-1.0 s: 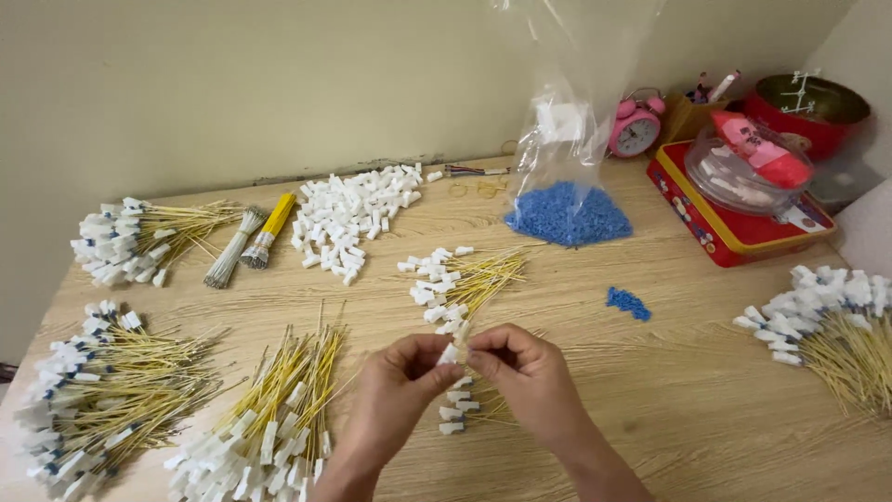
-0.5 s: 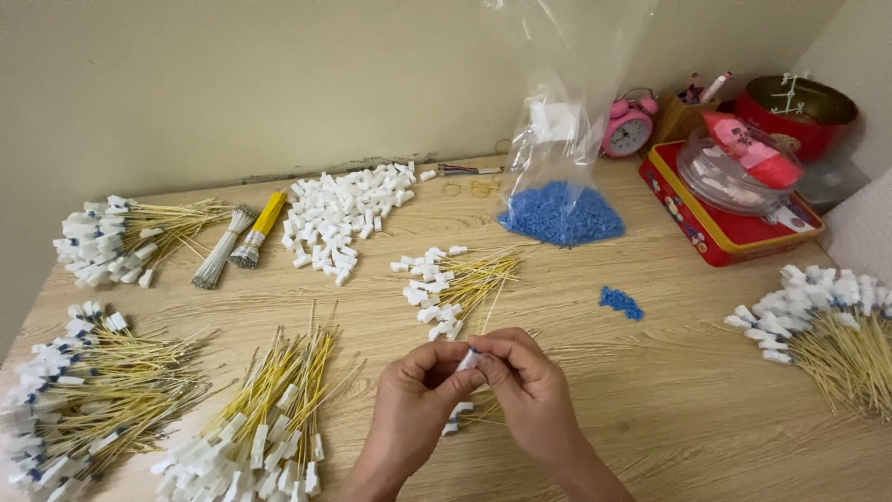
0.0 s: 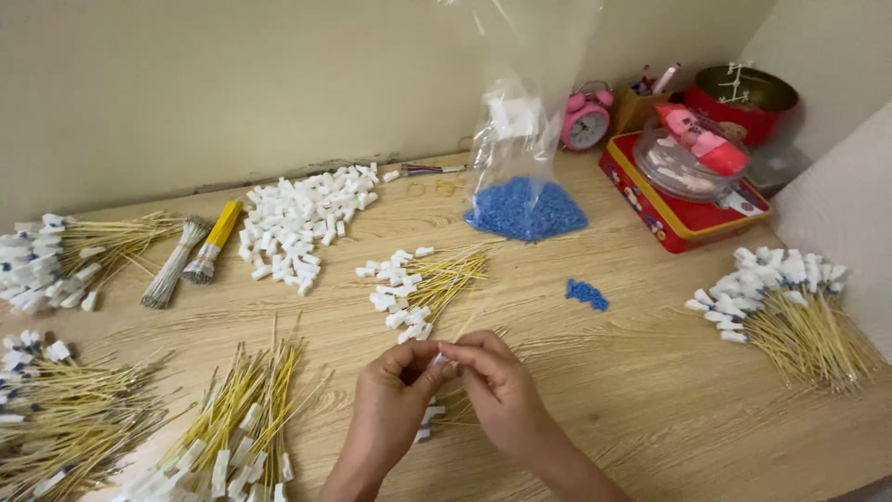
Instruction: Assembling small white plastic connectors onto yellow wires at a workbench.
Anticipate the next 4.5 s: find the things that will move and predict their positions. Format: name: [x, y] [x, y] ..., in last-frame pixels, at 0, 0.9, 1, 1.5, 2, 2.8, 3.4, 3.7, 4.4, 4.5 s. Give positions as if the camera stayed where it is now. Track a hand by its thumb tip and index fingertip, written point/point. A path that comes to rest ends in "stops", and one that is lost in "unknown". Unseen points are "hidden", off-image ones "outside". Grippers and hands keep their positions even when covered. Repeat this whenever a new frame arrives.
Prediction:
yellow wire with white connector: [457, 335] [472, 366] [468, 370] [468, 370] [468, 370] hidden hidden hidden hidden hidden
yellow wire with white connector: hidden hidden hidden hidden [436, 293] [463, 303] [477, 313] [446, 356] stops
small blue plastic clip: [445, 354] [445, 385] [445, 388] [445, 388] hidden hidden hidden hidden hidden hidden
small blue plastic clip: hidden hidden hidden hidden hidden [455, 338] [456, 348] [423, 376] stops
left hand: [445, 367]/[446, 352] [437, 385]/[430, 368] [425, 364]/[417, 349] [427, 331]/[412, 319] [425, 316]/[416, 313] [454, 362]/[455, 345] [450, 356]/[451, 342] [425, 384]/[417, 364] [438, 239]/[432, 229] [436, 243]/[431, 236]
right hand: [463, 371]/[439, 350] [574, 293]/[573, 286] [574, 292]/[576, 285] [528, 304]/[520, 291] [485, 324]/[477, 319] [463, 345]/[452, 337] [476, 364]/[455, 334] [584, 312]/[587, 300] [599, 310]/[606, 303] [593, 312]/[598, 307]

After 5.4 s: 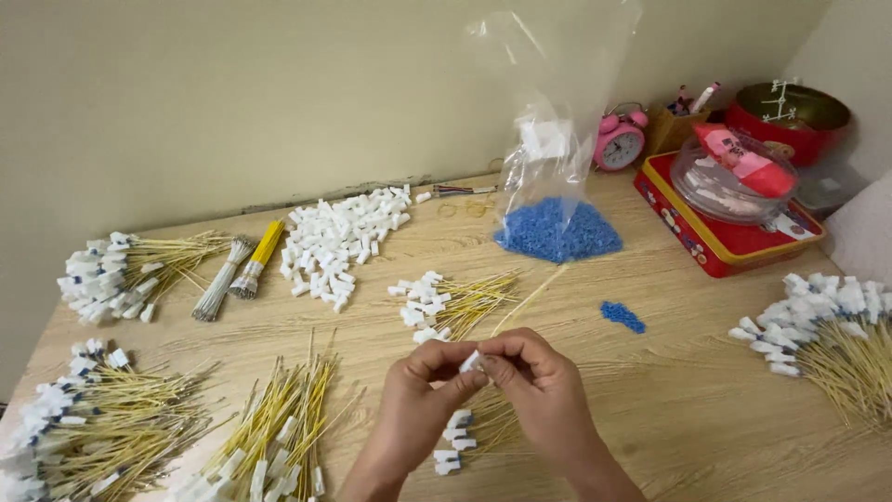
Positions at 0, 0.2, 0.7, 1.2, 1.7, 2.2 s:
yellow wire with white connector: [511, 315] [515, 326] [516, 330] [480, 365] stops
small blue plastic clip: [479, 353] [486, 369] [472, 380] [460, 390] [447, 388] [447, 388]
left hand: [483, 377]/[480, 354] [492, 396]/[487, 370] [480, 391]/[481, 373] [460, 398]/[455, 386] [441, 363]/[435, 351] [440, 350]/[426, 336]
right hand: [490, 363]/[484, 353] [494, 377]/[486, 369] [494, 394]/[480, 374] [642, 337]/[645, 321] [621, 340]/[629, 334] [587, 344]/[592, 338]

